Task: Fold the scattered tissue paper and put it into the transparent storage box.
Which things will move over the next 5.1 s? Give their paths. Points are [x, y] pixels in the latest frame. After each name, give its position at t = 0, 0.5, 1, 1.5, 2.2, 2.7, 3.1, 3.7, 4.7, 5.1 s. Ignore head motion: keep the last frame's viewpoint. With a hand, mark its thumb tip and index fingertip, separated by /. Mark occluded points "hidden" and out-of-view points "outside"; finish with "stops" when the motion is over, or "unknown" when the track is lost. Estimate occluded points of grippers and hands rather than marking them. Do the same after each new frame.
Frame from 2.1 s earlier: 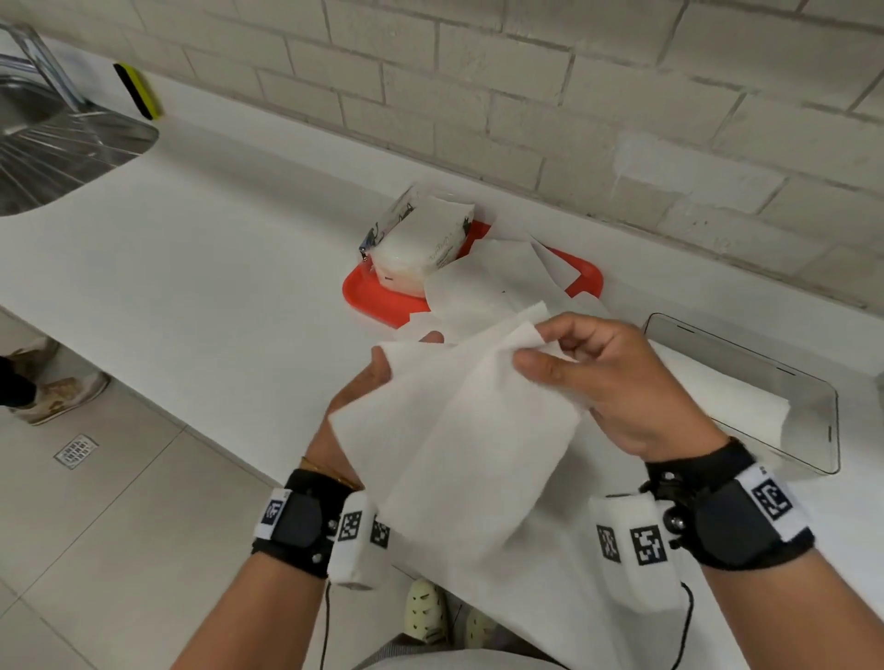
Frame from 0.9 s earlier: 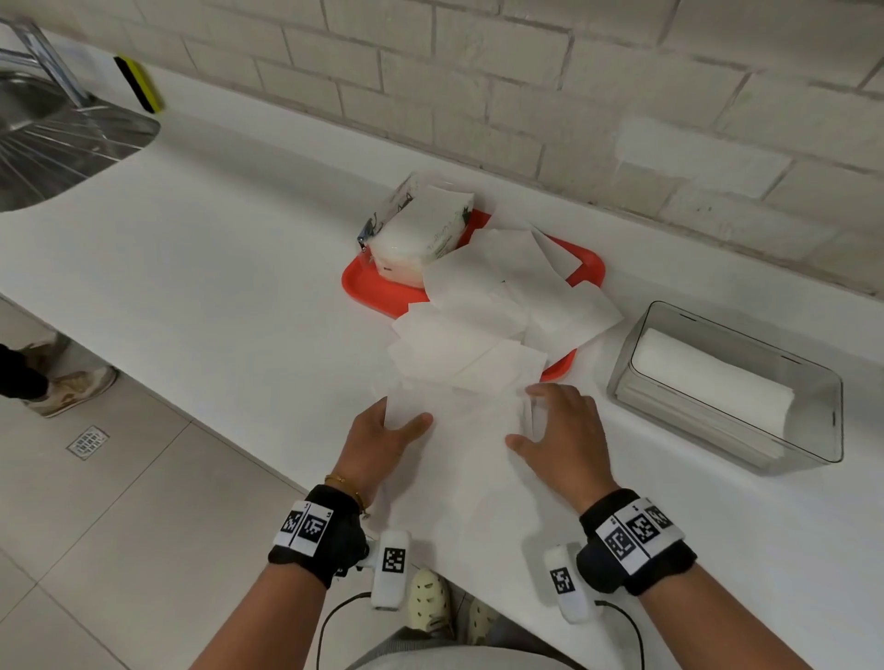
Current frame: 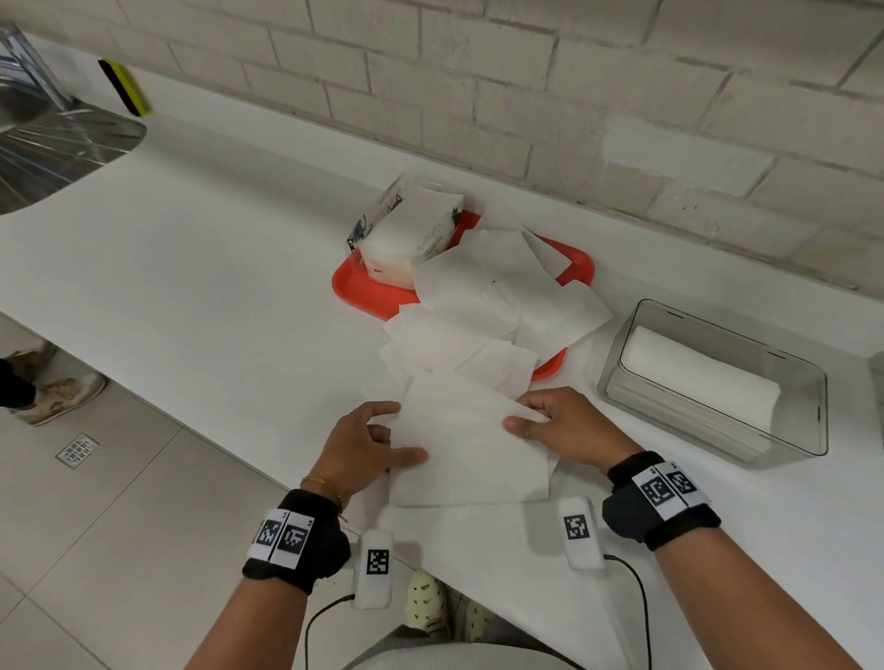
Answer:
bunch of white tissues: [467, 445] [465, 451] [467, 437] [486, 419] [480, 425] [482, 429] [492, 423] [596, 373] [731, 358] [728, 357]
left hand: [426, 453]/[403, 408] [425, 426]/[410, 385] [443, 450]/[444, 390] [450, 435]/[432, 410] [431, 424]/[428, 405] [431, 433]/[429, 419] [440, 434]/[439, 423] [441, 395]/[440, 376] [437, 385]/[426, 358] [436, 382]/[421, 351]
right hand: [506, 422]/[507, 424] [490, 438]/[491, 428] [502, 441]/[488, 419] [516, 456]/[528, 428] [508, 439]/[513, 423] [508, 445]/[503, 425] [511, 437]/[502, 425] [623, 392]/[618, 379] [756, 392]/[768, 399] [752, 403]/[777, 399]

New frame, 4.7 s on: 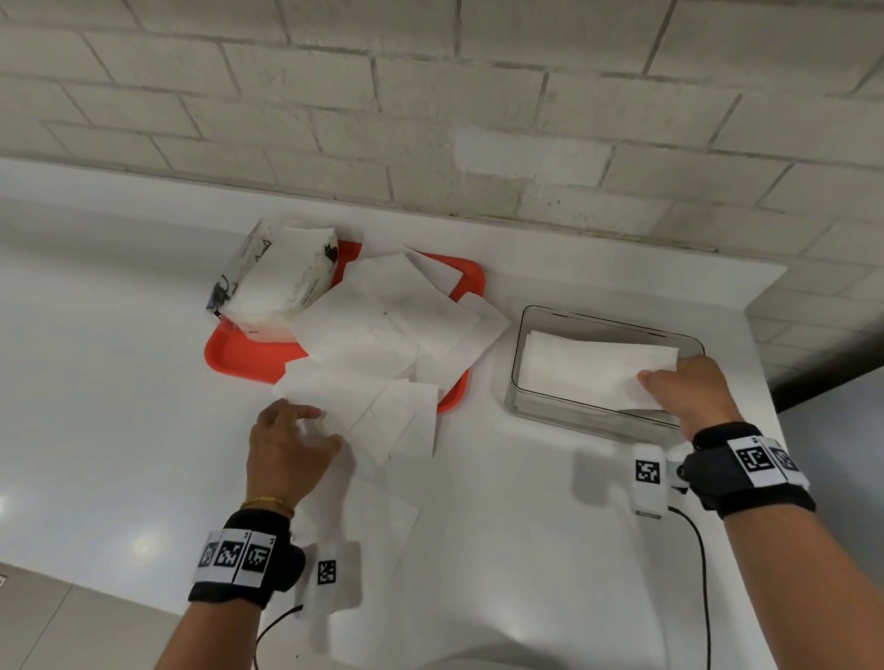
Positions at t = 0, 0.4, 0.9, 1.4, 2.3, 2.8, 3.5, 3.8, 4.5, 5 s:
bunch of white tissues: [597, 372] [594, 372] [579, 378] [496, 452] stops
bunch of white tissues: [359, 403] [359, 403] [357, 414] [367, 403] [400, 422] [376, 390] [307, 502] [350, 465] [370, 430] [386, 458]
left hand: [341, 444]/[322, 419] [339, 442]/[316, 412] [343, 390]/[324, 409] [342, 394]/[341, 402] [354, 454]/[349, 449] [335, 383]/[332, 368] [267, 464]/[290, 447] [301, 439]/[327, 423] [321, 457]/[296, 416] [364, 474]/[347, 454]
right hand: [647, 376]/[661, 378] [645, 388]/[667, 378] [615, 340]/[622, 382] [410, 409]/[429, 365] [430, 327]/[429, 323] [405, 316]/[390, 335] [398, 411]/[415, 393] [361, 440]/[383, 438] [399, 448]/[409, 432] [401, 482]/[407, 441]

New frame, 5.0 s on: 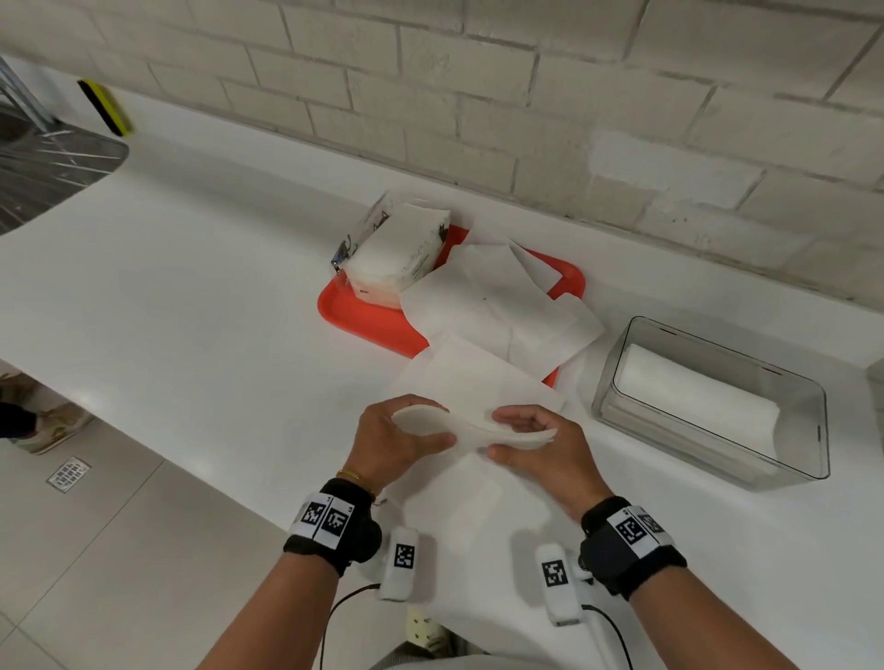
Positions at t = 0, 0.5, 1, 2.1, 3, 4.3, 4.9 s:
bunch of white tissues: [472, 430] [473, 422] [528, 425] [697, 393] stops
bunch of white tissues: hidden hidden hidden [438, 473] [438, 473] [343, 472] [361, 420]
left hand: [456, 437]/[443, 416] [453, 430]/[443, 419] [449, 421]/[442, 399] [425, 475]/[372, 399] [402, 431]/[364, 386] [360, 436]/[355, 432] [365, 385]/[364, 379]
right hand: [489, 453]/[499, 417] [501, 433]/[502, 416] [567, 416]/[563, 410] [740, 408]/[759, 410] [686, 383]/[702, 414] [413, 451]/[384, 327] [442, 364]/[486, 376]

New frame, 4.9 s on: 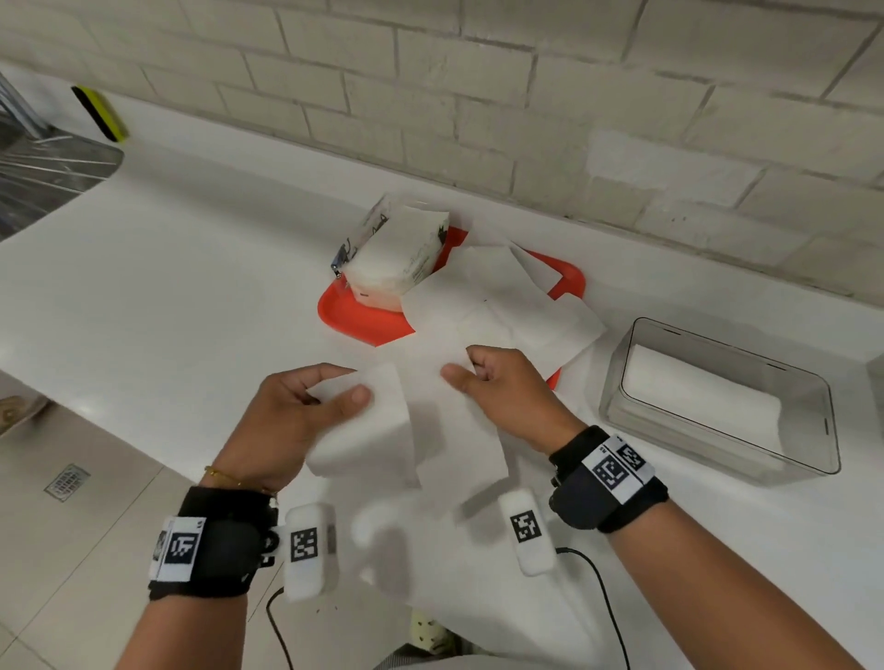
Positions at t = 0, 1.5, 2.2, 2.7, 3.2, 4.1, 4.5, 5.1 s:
bunch of white tissues: [366, 426] [378, 445] [439, 460] [438, 407] [464, 436] [475, 435] [477, 437] [529, 426]
left hand: [369, 391]/[368, 384] [379, 429]/[385, 426] [418, 416]/[441, 415] [434, 396]/[450, 394] [429, 454]/[417, 413] [446, 439]/[447, 425] [451, 446]/[453, 433] [475, 414]/[474, 396]
right hand: [446, 367]/[491, 379] [487, 403]/[501, 364] [499, 384]/[501, 369] [472, 467]/[473, 429] [507, 441]/[508, 421] [501, 456]/[511, 434] [501, 453]/[509, 435] [579, 424]/[577, 410]

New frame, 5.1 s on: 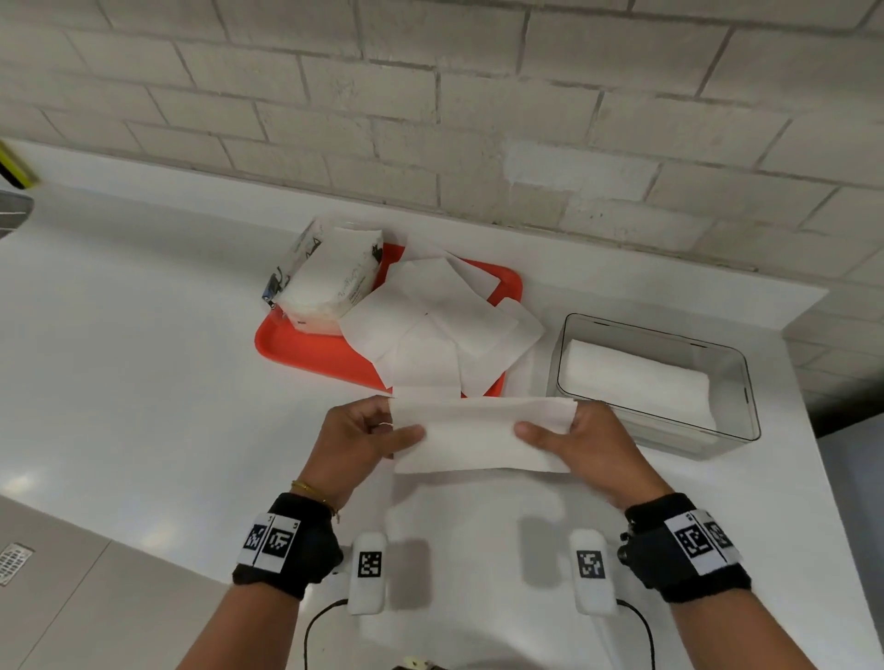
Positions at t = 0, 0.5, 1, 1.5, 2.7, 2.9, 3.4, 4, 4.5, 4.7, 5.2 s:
bunch of white tissues: [481, 434] [663, 364] [635, 375] [623, 382] [620, 375] [650, 385] stops
bunch of white tissues: [425, 376] [425, 376] [442, 399] [439, 407] [486, 457] [482, 451] [403, 446] [318, 430] [341, 420] [351, 416] [341, 383]
left hand: [417, 431]/[415, 413] [437, 405]/[402, 390] [430, 382]/[400, 384] [427, 396]/[425, 382] [454, 434]/[460, 414] [448, 429]/[453, 396] [395, 425]/[388, 386] [308, 423]/[310, 390] [338, 406]/[350, 404] [349, 397]/[361, 399] [334, 363]/[351, 349]
right hand: [518, 427]/[517, 413] [712, 362]/[717, 357] [688, 375]/[705, 379] [704, 391]/[708, 368] [635, 358]/[647, 409] [556, 394]/[558, 368] [424, 435]/[415, 404] [427, 326]/[460, 285] [428, 321]/[452, 289] [442, 316]/[447, 303] [436, 280]/[428, 288]

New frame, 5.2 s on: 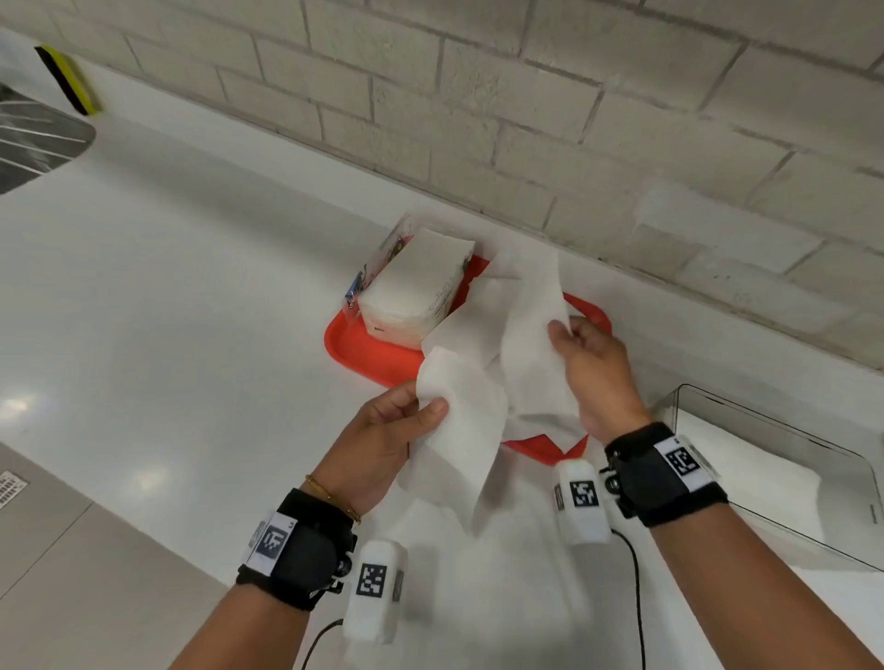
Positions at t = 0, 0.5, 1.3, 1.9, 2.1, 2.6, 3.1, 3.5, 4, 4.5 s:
bunch of white tissues: [456, 435] [489, 433] [561, 443] [576, 453] [576, 452] [556, 416] [537, 440] [505, 505] [515, 492] [511, 493]
left hand: [442, 403]/[455, 386] [478, 391]/[485, 392] [476, 325]/[484, 305] [481, 333]/[458, 288] [476, 321]/[459, 285] [503, 381]/[521, 369] [514, 418]/[537, 407] [487, 515]/[493, 469] [482, 498]/[471, 466] [467, 499]/[471, 481]
right hand: [556, 324]/[542, 330] [512, 425]/[503, 414] [579, 417]/[567, 415] [595, 429]/[579, 443] [593, 426]/[579, 443] [612, 392]/[589, 371] [566, 405]/[543, 397] [553, 482]/[559, 436] [560, 503]/[565, 491] [537, 514]/[544, 493]

